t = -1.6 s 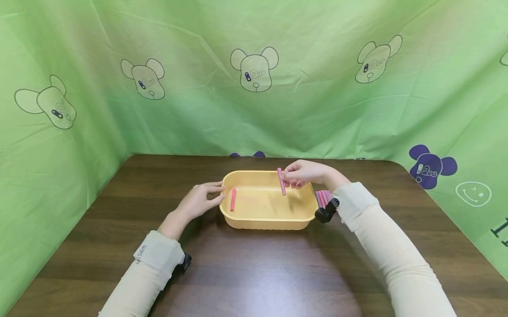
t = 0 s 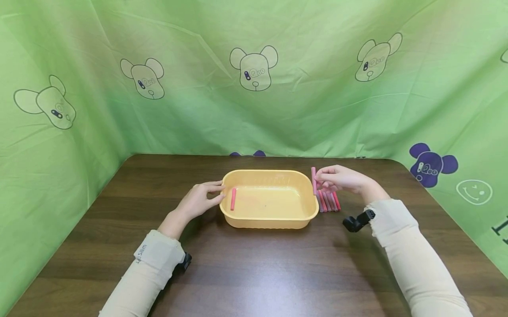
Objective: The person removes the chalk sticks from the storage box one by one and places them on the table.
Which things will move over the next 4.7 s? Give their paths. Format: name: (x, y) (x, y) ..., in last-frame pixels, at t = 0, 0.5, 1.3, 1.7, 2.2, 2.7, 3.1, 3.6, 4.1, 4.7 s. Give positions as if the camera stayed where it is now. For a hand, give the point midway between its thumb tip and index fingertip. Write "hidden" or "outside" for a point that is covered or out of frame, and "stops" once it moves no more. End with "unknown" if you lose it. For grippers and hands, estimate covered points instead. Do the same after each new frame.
mauve pink chalk stick: (314, 180) (327, 184) (339, 192) (343, 196) (341, 197) stops
right hand: (329, 180) (342, 183) (354, 192) (357, 195) (355, 198) (353, 200) (353, 200) (345, 189) (318, 180) (293, 179)

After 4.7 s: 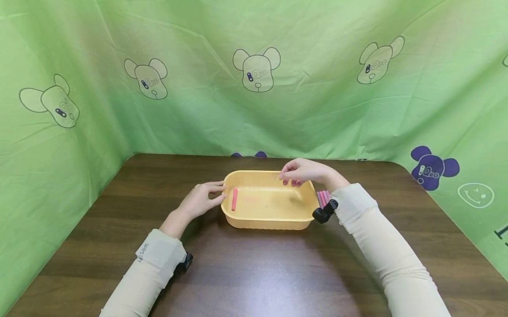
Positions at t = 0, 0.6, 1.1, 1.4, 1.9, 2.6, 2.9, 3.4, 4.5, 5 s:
bright pink chalk stick: (235, 199) (235, 199) (235, 199) (235, 199) (235, 199) (235, 199) (234, 200) (234, 201) (240, 198) (244, 190)
right hand: (294, 179) (276, 181) (265, 183) (259, 184) (253, 192) (251, 196) (249, 196) (249, 198) (253, 194) (257, 186)

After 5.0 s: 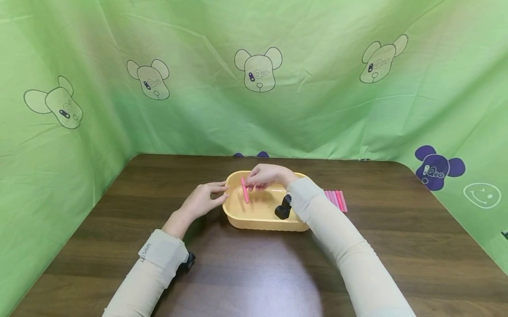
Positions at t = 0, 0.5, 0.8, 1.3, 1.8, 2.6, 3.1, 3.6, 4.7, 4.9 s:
bright pink chalk stick: (245, 190) (253, 186) (258, 186) (264, 186) (271, 186) (283, 185) (293, 184) (301, 185) (333, 187) (337, 189)
right hand: (259, 187) (266, 182) (271, 182) (278, 182) (285, 182) (297, 181) (308, 181) (318, 180) (349, 184) (352, 185)

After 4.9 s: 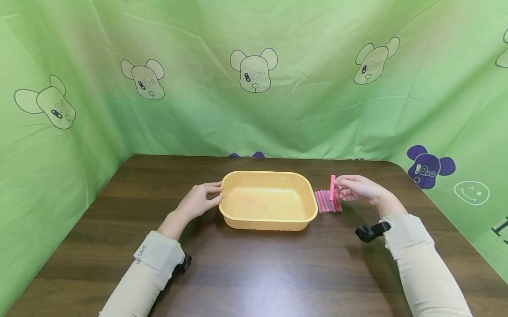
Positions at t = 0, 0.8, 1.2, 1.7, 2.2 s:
bright pink chalk stick: (333, 188) (347, 195) (347, 198) (344, 199) (343, 200)
right hand: (347, 184) (362, 191) (361, 195) (357, 197) (355, 198)

